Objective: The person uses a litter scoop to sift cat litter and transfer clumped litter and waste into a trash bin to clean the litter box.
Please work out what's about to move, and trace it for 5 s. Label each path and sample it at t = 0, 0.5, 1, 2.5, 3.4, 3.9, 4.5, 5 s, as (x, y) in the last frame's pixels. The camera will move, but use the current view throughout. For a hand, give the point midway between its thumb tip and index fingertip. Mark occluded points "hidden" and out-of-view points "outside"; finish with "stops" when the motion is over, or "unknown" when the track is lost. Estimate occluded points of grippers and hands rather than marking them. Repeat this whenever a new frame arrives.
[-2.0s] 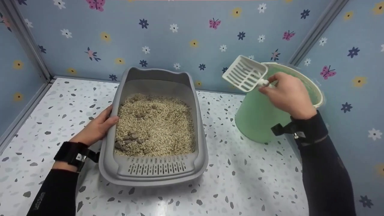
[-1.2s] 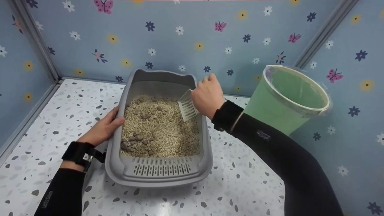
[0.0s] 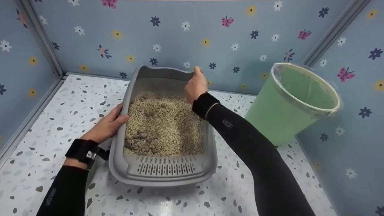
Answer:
white slotted litter scoop: hidden hidden (189, 106) (158, 106) (152, 107) (146, 108) (145, 113) (144, 113)
right hand: (191, 91) (189, 89) (189, 87) (163, 102) (159, 104) (160, 104) (161, 109) (161, 111)

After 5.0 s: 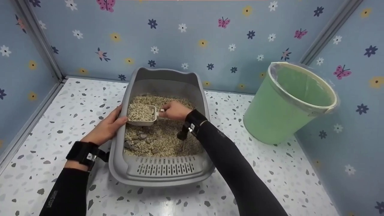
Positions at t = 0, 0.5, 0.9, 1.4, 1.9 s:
white slotted litter scoop: (143, 115) (143, 113) (146, 110) (158, 100) (160, 98)
small bunch of grey litter clumps: hidden hidden (133, 106) (145, 94) (146, 92)
right hand: (159, 112) (158, 112) (162, 111) (174, 105) (178, 104)

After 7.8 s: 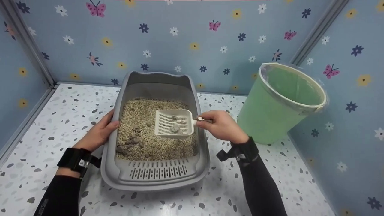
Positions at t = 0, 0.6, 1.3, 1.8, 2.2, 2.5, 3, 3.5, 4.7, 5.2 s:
white slotted litter scoop: hidden (167, 123) (176, 118) (180, 116) (212, 91) (234, 81) (274, 69) (288, 74) (285, 69) (202, 99)
small bunch of grey litter clumps: hidden (167, 126) (176, 122) (179, 120) (214, 92) (237, 83) (276, 72) (286, 79) hidden hidden

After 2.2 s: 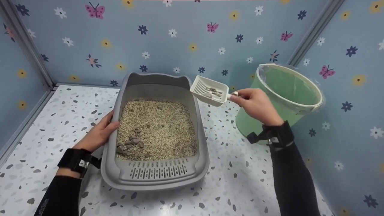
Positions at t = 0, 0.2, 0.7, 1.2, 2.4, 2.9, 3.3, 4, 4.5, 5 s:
white slotted litter scoop: (211, 91) (232, 82) (271, 69) (285, 74) (281, 70) (200, 99) (174, 113) (163, 111) (158, 113) (141, 121)
small bunch of grey litter clumps: (212, 92) (235, 84) (273, 73) (283, 79) hidden hidden hidden hidden hidden hidden
right hand: (226, 98) (247, 91) (280, 81) (292, 88) (293, 85) (219, 101) (191, 108) (170, 97) (156, 97) (137, 107)

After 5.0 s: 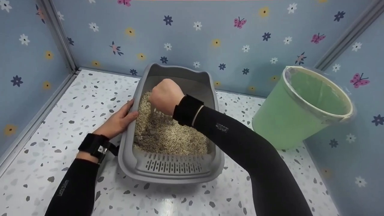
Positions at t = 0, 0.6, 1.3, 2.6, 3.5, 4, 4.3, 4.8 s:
white slotted litter scoop: (161, 113) (156, 124) (159, 122) (164, 125) (156, 141) (156, 140) (154, 138) (152, 129)
large bunch of grey litter clumps: (146, 135) (146, 135) (146, 135) (146, 135) (146, 142) (151, 141) (151, 140) (149, 130)
right hand: (158, 99) (153, 106) (154, 104) (177, 112) (167, 142) (167, 142) (168, 140) (166, 130)

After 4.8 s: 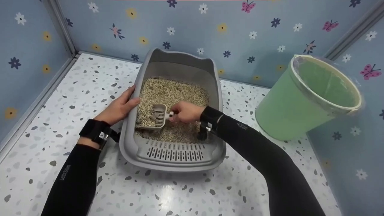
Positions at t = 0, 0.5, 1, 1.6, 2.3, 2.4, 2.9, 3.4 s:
white slotted litter scoop: (153, 116) (153, 116) (153, 111) (152, 111) (153, 112) (153, 111) (165, 95) (180, 87)
large bunch of grey litter clumps: (151, 118) (151, 118) (152, 111) (151, 112) (152, 112) (152, 110) (166, 93) (180, 87)
right hand: (168, 118) (165, 116) (165, 111) (164, 111) (165, 113) (166, 112) (179, 103) (194, 100)

